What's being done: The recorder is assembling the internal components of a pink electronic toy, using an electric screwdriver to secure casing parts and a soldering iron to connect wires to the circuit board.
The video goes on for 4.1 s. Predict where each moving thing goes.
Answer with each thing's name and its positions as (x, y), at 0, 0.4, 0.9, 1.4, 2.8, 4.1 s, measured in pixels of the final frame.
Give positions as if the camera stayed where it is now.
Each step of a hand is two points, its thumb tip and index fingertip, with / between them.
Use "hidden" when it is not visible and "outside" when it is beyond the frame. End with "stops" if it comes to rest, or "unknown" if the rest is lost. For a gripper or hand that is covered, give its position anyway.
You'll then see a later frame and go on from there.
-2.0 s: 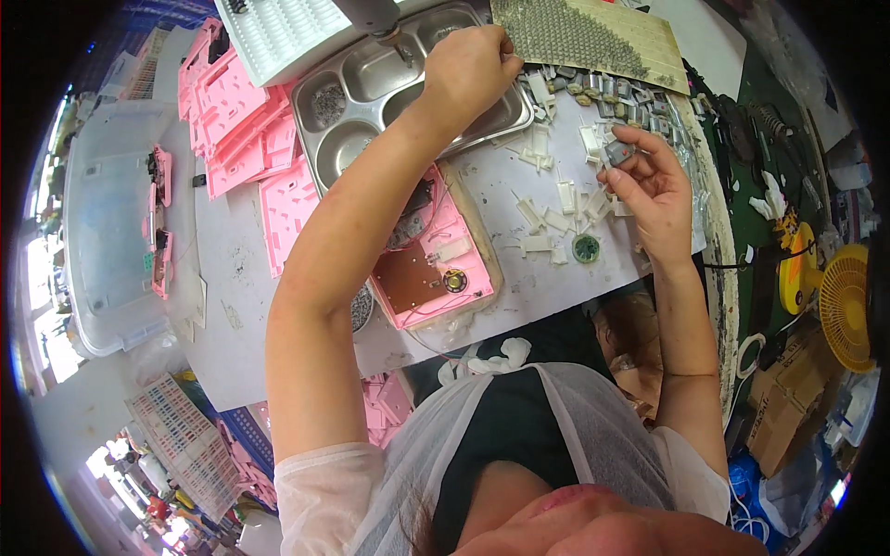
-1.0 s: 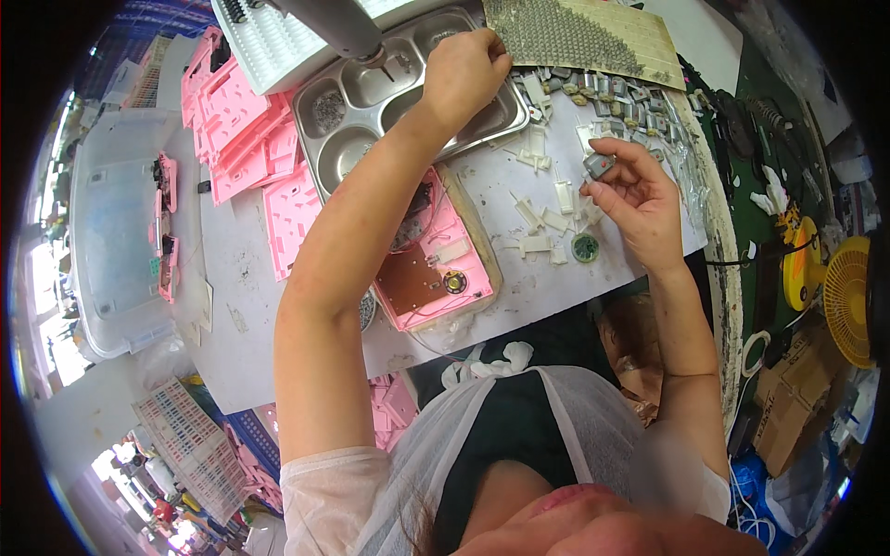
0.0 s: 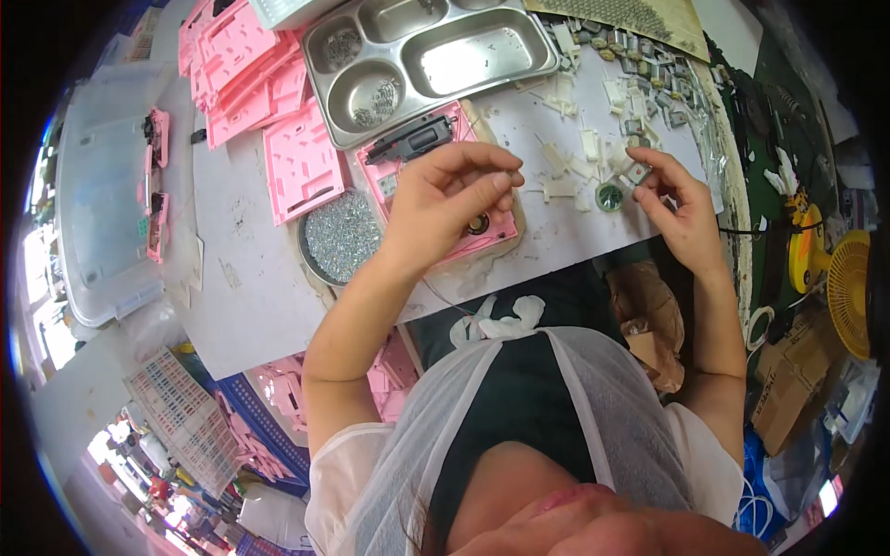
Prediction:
small silver motor: (636, 174) (625, 191) (624, 197) (529, 237) (500, 248) (504, 156)
left hand: (497, 177)/(508, 157) (477, 250)/(477, 236) (484, 263)/(481, 243) (508, 262)/(487, 234) (480, 258)/(475, 247) (435, 209)/(428, 198)
right hand: (637, 194)/(629, 155) (636, 208)/(621, 175) (624, 208)/(613, 177) (534, 254)/(513, 210) (516, 262)/(500, 242) (514, 176)/(498, 147)

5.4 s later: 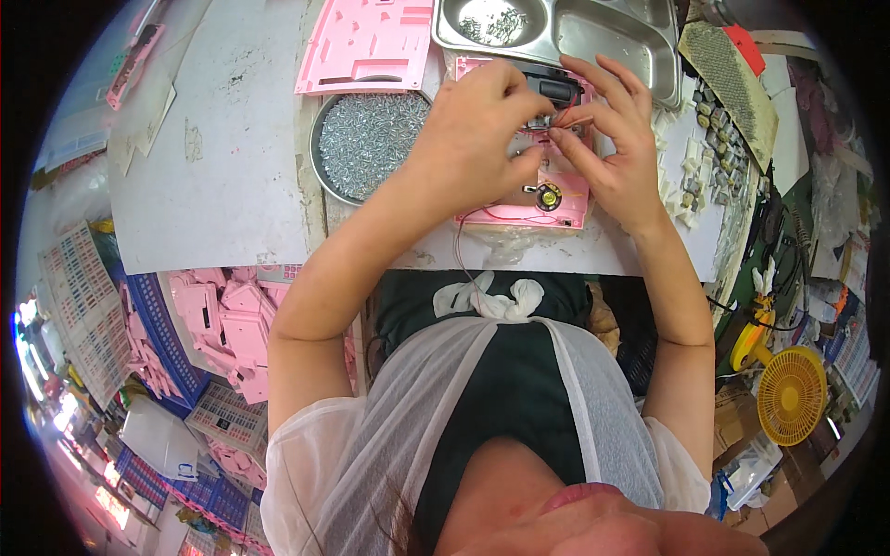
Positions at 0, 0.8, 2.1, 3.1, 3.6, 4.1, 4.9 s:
small silver motor: (544, 125) hidden (569, 131) stops
black soldering iron: hidden hidden (699, 249) (648, 220) (665, 223) (670, 222) (649, 211)
left hand: (536, 136)/(545, 111) (565, 145)/(563, 123) (553, 140)/(552, 130) (558, 141)/(558, 132) (559, 140)/(559, 131) (563, 139)/(559, 131) (565, 135)/(560, 129)
right hand: (556, 135)/(563, 126) (579, 138)/(586, 127) (701, 251)/(712, 238) (625, 216)/(648, 200) (641, 216)/(665, 203) (645, 215)/(671, 201) (624, 204)/(649, 189)

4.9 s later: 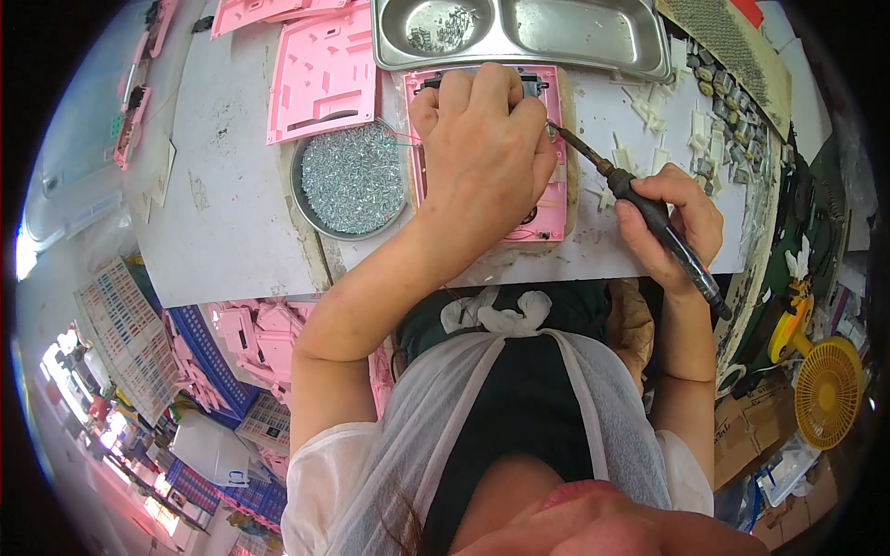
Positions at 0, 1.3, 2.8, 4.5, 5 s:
black soldering iron: (644, 208) (654, 195) (593, 151) (621, 206) (602, 196)
left hand: (538, 135)/(530, 130) (467, 139)/(463, 125) (500, 128)/(491, 124) (490, 118)/(474, 117) (488, 118)/(473, 120)
right hand: (615, 204)/(640, 183) (628, 191)/(653, 159) (544, 147)/(555, 92) (588, 200)/(597, 173) (570, 187)/(572, 163)

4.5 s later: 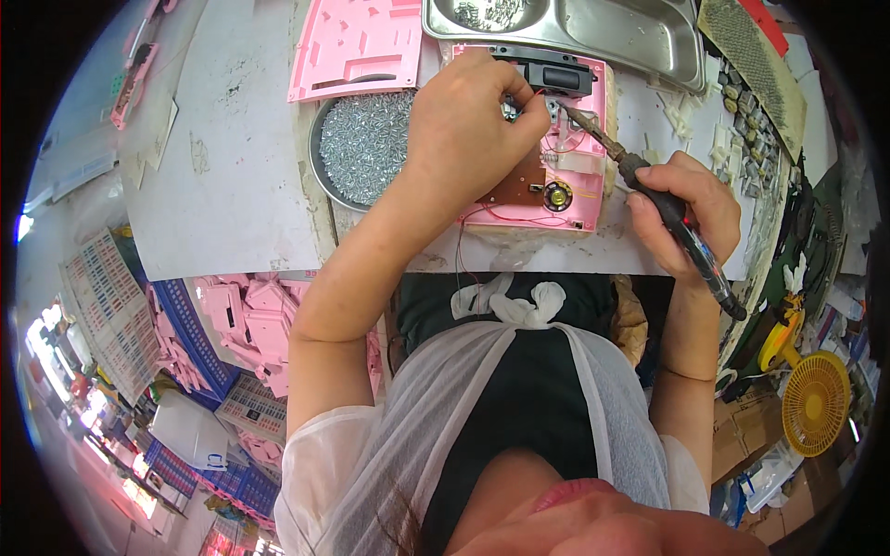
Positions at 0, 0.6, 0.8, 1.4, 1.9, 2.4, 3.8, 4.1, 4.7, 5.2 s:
black soldering iron: (661, 204) (643, 193) (644, 190) (657, 192) (682, 206) (704, 231) (665, 262) (662, 259) (681, 262) (665, 264)
left hand: (534, 102)/(518, 98) (532, 102)/(517, 101) (529, 98)/(517, 98) (527, 99)/(517, 95) (528, 100)/(514, 101) (570, 195)/(573, 177) (546, 185)/(544, 172) (545, 185)/(543, 175) (549, 186)/(548, 174) (556, 188)/(560, 175)
right hand: (627, 195)/(643, 170) (611, 180)/(620, 157) (615, 177)/(622, 154) (618, 185)/(634, 157) (648, 196)/(669, 171) (680, 224)/(704, 203) (644, 257)/(651, 236) (642, 256)/(649, 233) (662, 264)/(671, 238) (647, 262)/(654, 242)

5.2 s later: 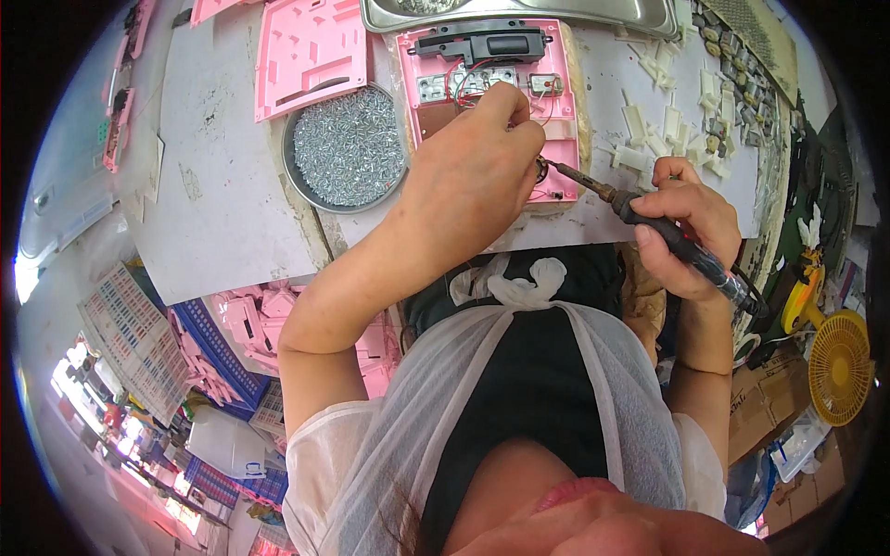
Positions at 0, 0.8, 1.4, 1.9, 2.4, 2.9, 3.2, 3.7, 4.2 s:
black soldering iron: (658, 227) (799, 254) (851, 244) hidden hidden hidden hidden hidden hidden
left hand: (530, 160)/(531, 146) (525, 159)/(524, 144) (512, 161)/(517, 149) (516, 174)/(528, 144) (520, 104)/(550, 81) (496, 116)/(508, 104) (498, 97)/(517, 87) (518, 99)/(551, 85) (521, 98)/(567, 83)
right hand: (638, 227)/(642, 204) (787, 248)/(795, 228) (853, 215)/(850, 211) (568, 193)/(575, 158) (587, 167)/(592, 134) (549, 87)/(574, 78) (565, 85)/(578, 86) (572, 87)/(584, 87) (585, 128)/(578, 86)

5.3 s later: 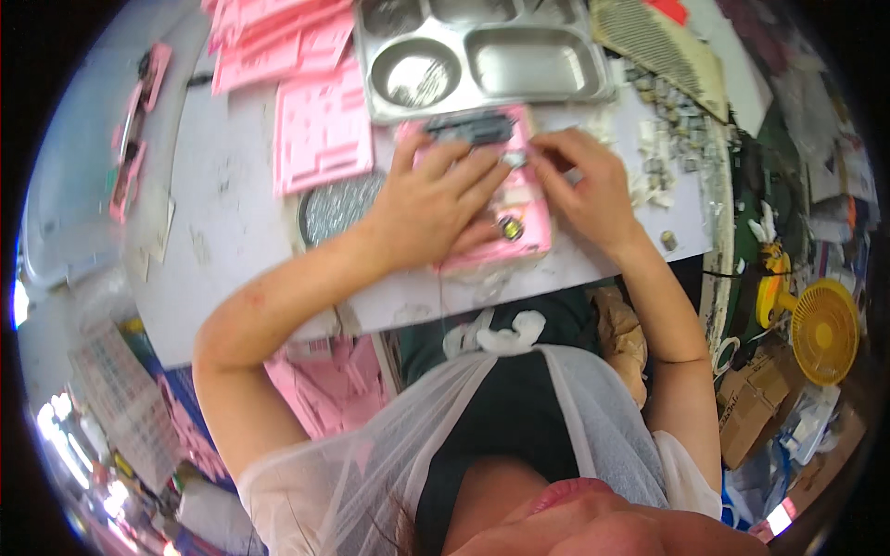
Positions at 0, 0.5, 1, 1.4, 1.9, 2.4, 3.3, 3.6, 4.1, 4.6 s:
pink plastic casing cover: outside outside outside (340, 14) (490, 112) (478, 181) (467, 187) stops
gray electric screwdriver: hidden outside outside outside hidden hidden outside (655, 136) (688, 248) (689, 239)
left hand: (482, 230)/(498, 167) (464, 259)/(499, 173) (477, 249)/(512, 177) (475, 200)/(470, 111) (480, 191)/(417, 110) (464, 241)/(407, 182) (370, 204)/(358, 213) (452, 238)/(443, 234) (516, 270)/(499, 259) (524, 272)/(502, 258)
right hand: (537, 162)/(541, 146) (714, 30)/(714, 29) (322, 30)/(299, 10) outside (567, 166)/(572, 95) (538, 219)/(534, 161) outside (617, 184)/(552, 70) (607, 295)/(581, 196) (623, 282)/(603, 190)

